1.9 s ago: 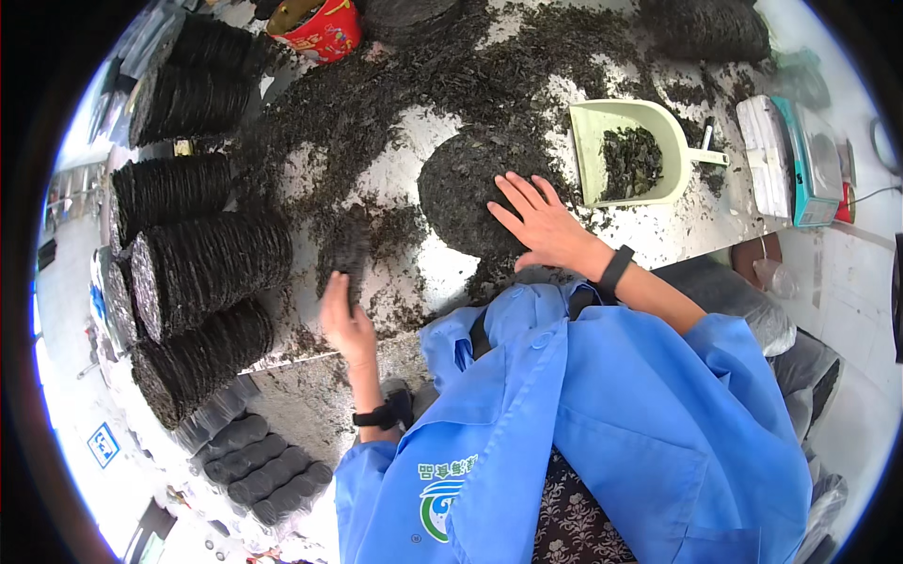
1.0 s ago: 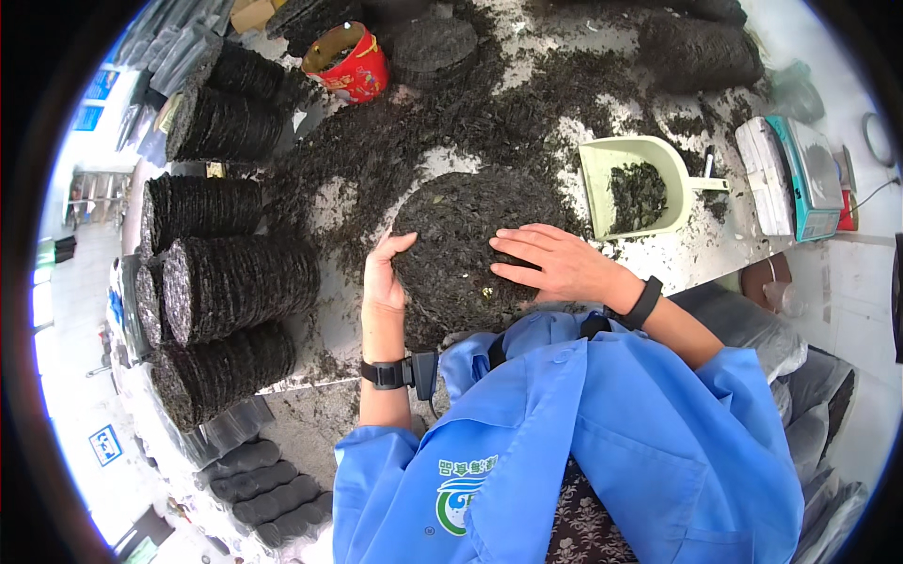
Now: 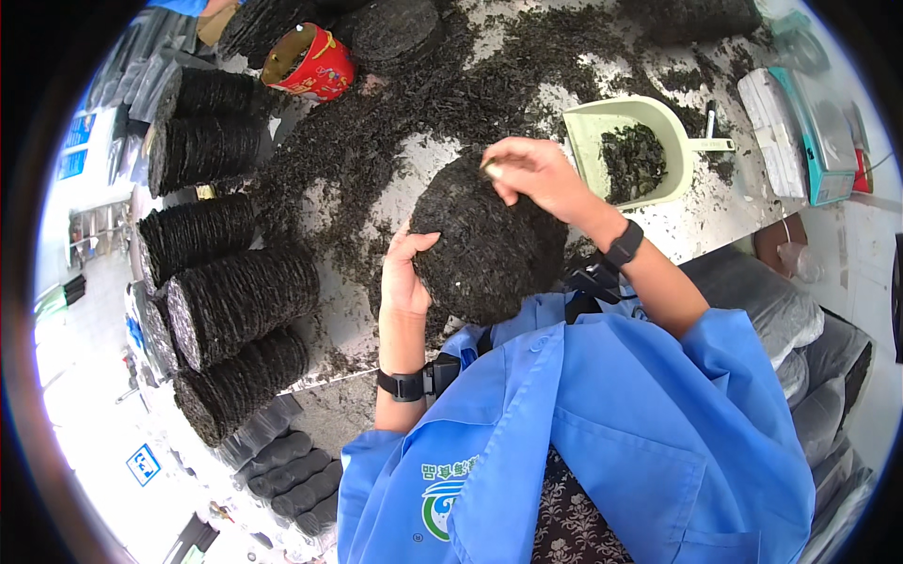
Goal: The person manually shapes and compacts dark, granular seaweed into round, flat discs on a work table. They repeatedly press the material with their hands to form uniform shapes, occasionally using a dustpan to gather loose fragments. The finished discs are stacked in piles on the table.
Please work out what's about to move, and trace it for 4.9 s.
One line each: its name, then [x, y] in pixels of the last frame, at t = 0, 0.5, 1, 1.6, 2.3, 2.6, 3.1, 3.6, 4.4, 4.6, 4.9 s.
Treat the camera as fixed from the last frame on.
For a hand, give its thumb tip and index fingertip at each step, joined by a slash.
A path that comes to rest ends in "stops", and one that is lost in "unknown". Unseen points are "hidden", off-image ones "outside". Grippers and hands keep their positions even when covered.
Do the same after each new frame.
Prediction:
round dark seaweed disc: [487, 240] [468, 217] [447, 208] [402, 303] stops
round dark seaweed disc: hidden hidden hidden [487, 215] [487, 215] [487, 215] [487, 215] [487, 215] [489, 218] [478, 219] [464, 200]
left hand: [435, 236]/[437, 202] [393, 230]/[396, 201] [401, 250]/[389, 234] [383, 294]/[358, 289] [456, 240]/[422, 207] [457, 242]/[422, 208] [453, 240]/[419, 212] [457, 254]/[424, 232] [445, 241]/[424, 227] [426, 238]/[415, 222] [377, 254]/[393, 226]
right hand: [492, 170]/[485, 171] [592, 177]/[581, 127] [504, 190]/[507, 190] [560, 161]/[559, 157] [504, 136]/[513, 133] [502, 125]/[506, 129] [535, 111]/[539, 95] [529, 237]/[522, 233] [545, 252]/[536, 213] [533, 267]/[507, 217] [534, 210]/[513, 184]

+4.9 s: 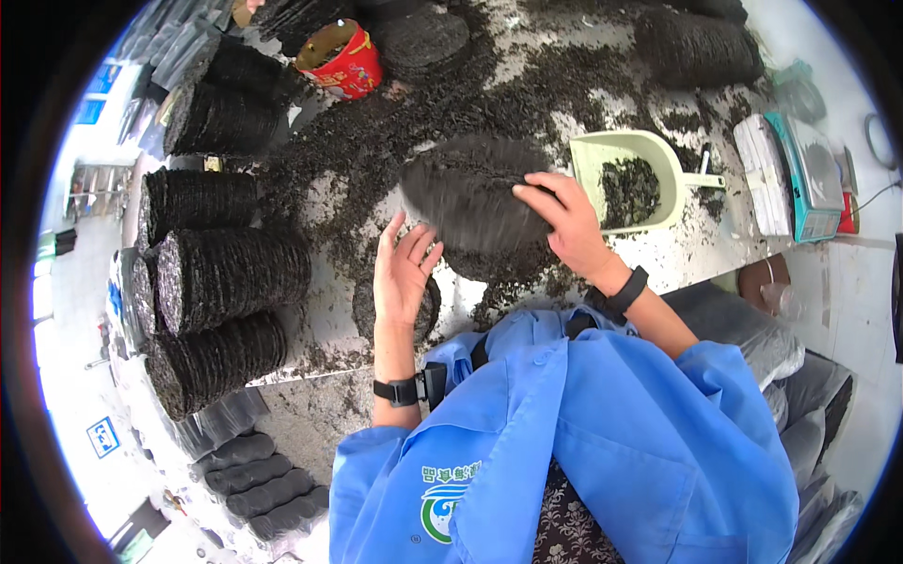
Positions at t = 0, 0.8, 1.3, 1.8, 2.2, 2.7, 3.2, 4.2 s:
round dark seaweed disc: [477, 192] [353, 291] [406, 283] [406, 283] [406, 283] hidden hidden hidden
round dark seaweed disc: hidden [489, 221] [490, 209] [487, 194] [495, 195] [458, 206] [396, 283] [443, 205]
round dark seaweed disc: hidden hidden hidden hidden hidden hidden [467, 218] [576, 144]
left hand: [384, 235]/[402, 214] [372, 329]/[361, 299] [429, 271]/[421, 253] [427, 220]/[444, 213] [391, 210]/[422, 183] [407, 246]/[392, 211] [418, 337]/[417, 299] [416, 234]/[414, 217]
right hand: [539, 211]/[524, 184] [517, 289]/[496, 230] [521, 248]/[501, 226] [536, 233]/[520, 206] [546, 226]/[520, 226] [547, 205]/[519, 187] [488, 281]/[479, 236] [631, 167]/[627, 157]

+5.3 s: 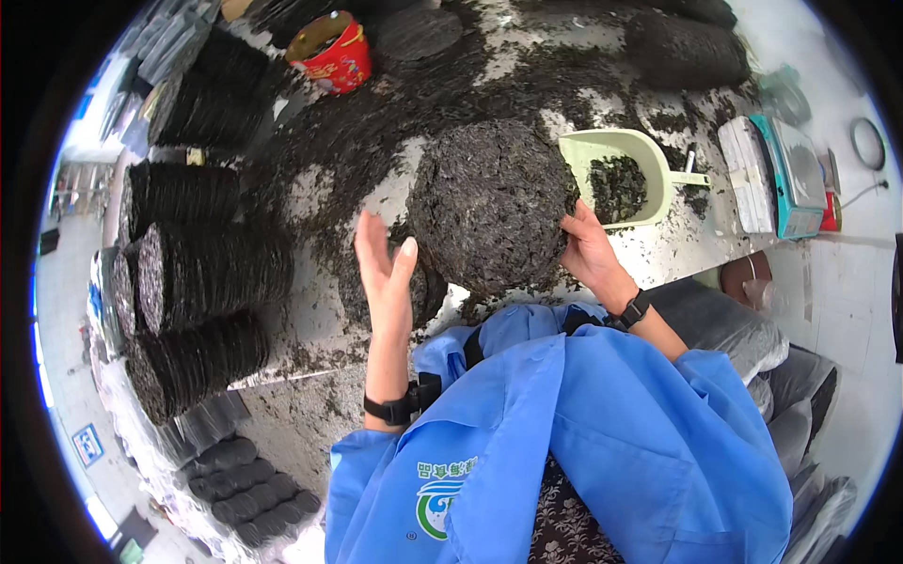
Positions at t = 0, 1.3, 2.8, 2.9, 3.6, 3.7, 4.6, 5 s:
round dark seaweed disc: [492, 206] [386, 283] hidden hidden hidden hidden hidden hidden
round dark seaweed disc: hidden [480, 207] [418, 221] [371, 265] [380, 282] stops
round dark seaweed disc: hidden hidden hidden [478, 212] [516, 143] [518, 150] [458, 193] [457, 198]
left hand: [411, 242]/[366, 213] [414, 295]/[406, 270] [381, 266]/[376, 250] [346, 299]/[341, 283] [410, 291]/[396, 266] [412, 281]/[397, 256] [438, 246]/[433, 217] [420, 253]/[414, 227]
right hand: [557, 212]/[549, 187] [498, 253]/[487, 225] [502, 240]/[482, 207] [507, 250]/[495, 205] [550, 179]/[545, 168] [561, 168]/[553, 160] [498, 222]/[490, 210] [527, 193]/[529, 190]

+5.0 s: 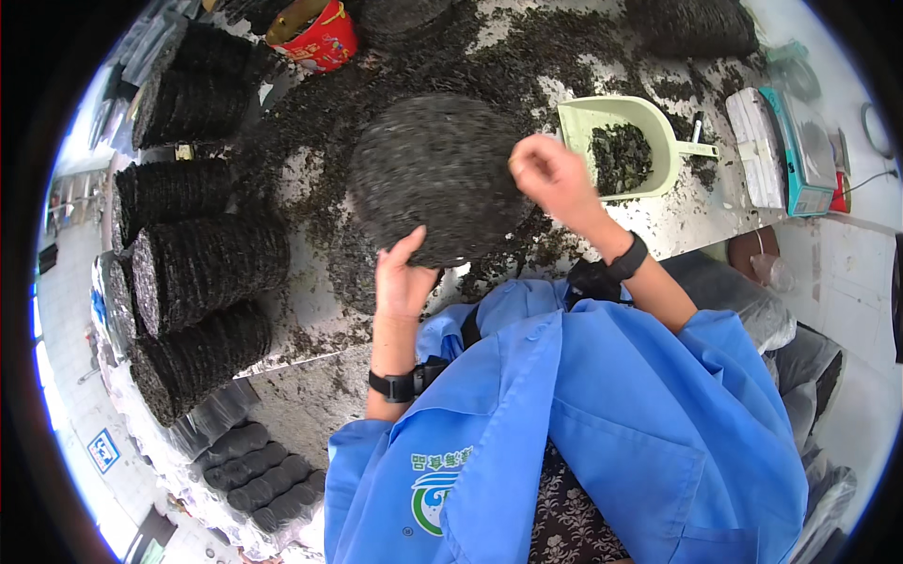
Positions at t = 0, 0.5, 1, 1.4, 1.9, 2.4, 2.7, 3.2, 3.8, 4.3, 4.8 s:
round dark seaweed disc: [439, 180] [382, 251] [380, 266] [380, 266] [380, 266] [380, 266] hidden hidden hidden hidden hidden
round dark seaweed disc: [476, 185] [476, 185] [476, 185] [522, 104] [474, 153] [342, 213] [379, 257] [372, 261] [372, 261] [372, 261] hidden
round dark seaweed disc: hidden hidden hidden [478, 177] [478, 177] [478, 177] [478, 177] [516, 130] [491, 187] [436, 207] [376, 253]
left hand: [413, 232]/[407, 205] [416, 311]/[405, 269] [415, 301]/[404, 268] [408, 263]/[387, 229] [422, 224]/[400, 204] [339, 263]/[337, 243] [411, 311]/[396, 279] [390, 259]/[380, 236] [420, 256]/[447, 232] [376, 242]/[381, 226] [420, 307]/[405, 279]
right hand: [525, 165]/[528, 161] [498, 239]/[492, 200] [496, 240]/[487, 204] [560, 142]/[556, 141] [562, 152]/[549, 154] [481, 196]/[480, 174] [491, 235]/[474, 186] [569, 129]/[562, 129] [562, 148]/[537, 140] [514, 176]/[512, 150] [493, 233]/[477, 185]

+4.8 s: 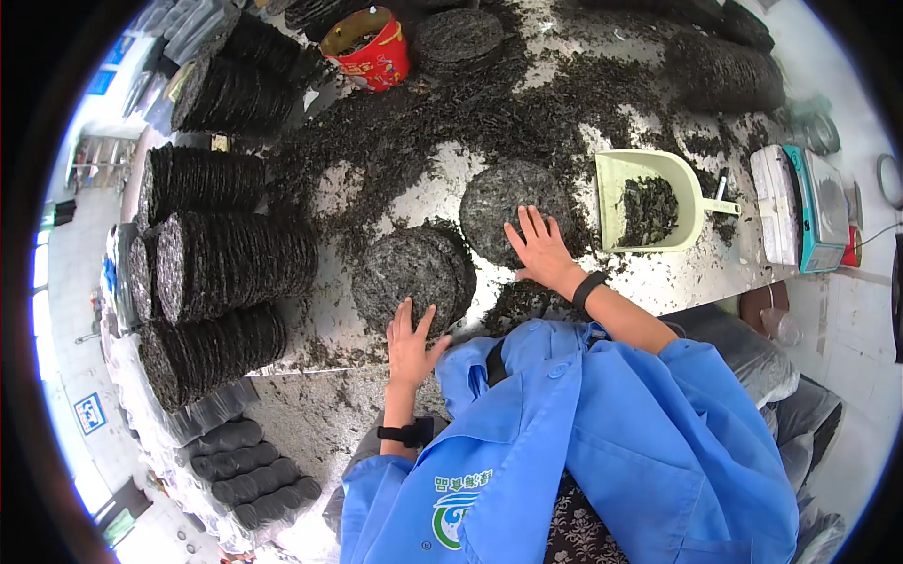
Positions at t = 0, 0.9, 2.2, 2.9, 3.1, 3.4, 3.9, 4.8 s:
round dark seaweed disc: [515, 213] [534, 198] [511, 187] [361, 254] [409, 288] stops
round dark seaweed disc: hidden hidden hidden [516, 213] [516, 213] [516, 213] [529, 198] [478, 217]
left hand: [444, 337]/[432, 309] [466, 244]/[447, 217] [477, 265]/[469, 247] [376, 303]/[357, 285] [401, 351]/[410, 312] [405, 347]/[416, 311] [472, 251]/[474, 239] [471, 276]/[485, 240]
right hand: [520, 273]/[510, 225] [607, 207]/[591, 195] [583, 209]/[581, 187] [546, 230]/[551, 201] [531, 278]/[514, 227] [533, 252]/[521, 227] [606, 197]/[595, 189] [543, 239]/[548, 232]

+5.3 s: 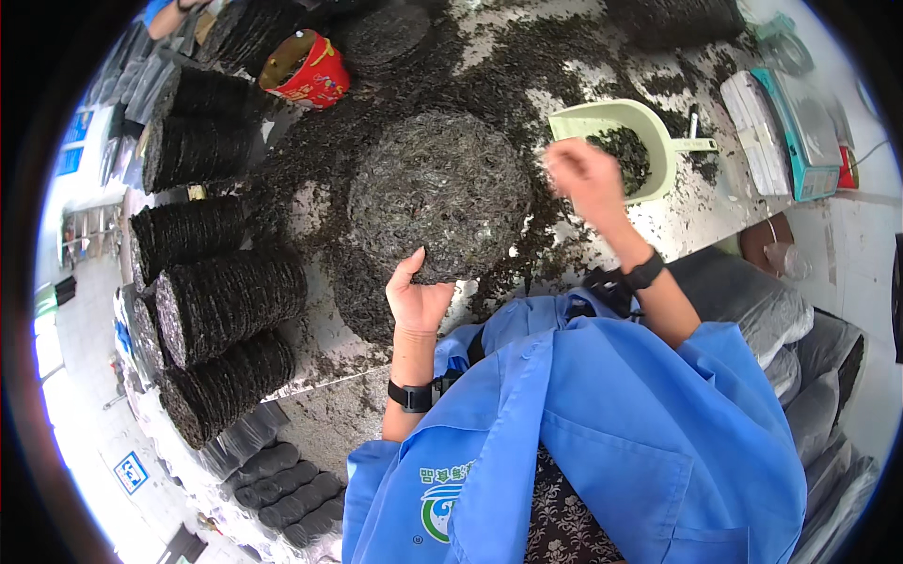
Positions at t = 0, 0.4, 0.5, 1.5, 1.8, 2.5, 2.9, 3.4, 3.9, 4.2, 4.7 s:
round dark seaweed disc: [440, 196] [487, 206] [483, 197] [376, 291] [378, 290] [372, 295] [372, 295] hidden hidden hidden hidden
round dark seaweed disc: hidden hidden hidden [476, 193] [476, 193] [474, 176] [473, 195] [411, 254] [381, 286] stops
left hand: [415, 253]/[427, 223] [407, 267]/[432, 210] [402, 255]/[388, 216] [404, 304]/[382, 282] [355, 311]/[327, 309] [420, 243]/[420, 222] [404, 274]/[390, 239] [371, 291]/[348, 276] [400, 305]/[381, 280] [394, 304]/[378, 281] [410, 252]/[401, 228]
right hand: [552, 158]/[550, 159] [553, 175]/[547, 154] [553, 176]/[548, 152] [499, 246]/[472, 206] [500, 229]/[481, 203] [544, 161]/[531, 154] [531, 182]/[532, 152] [498, 195]/[495, 176] [498, 243]/[477, 202] [502, 217]/[495, 207] [541, 147]/[533, 138]

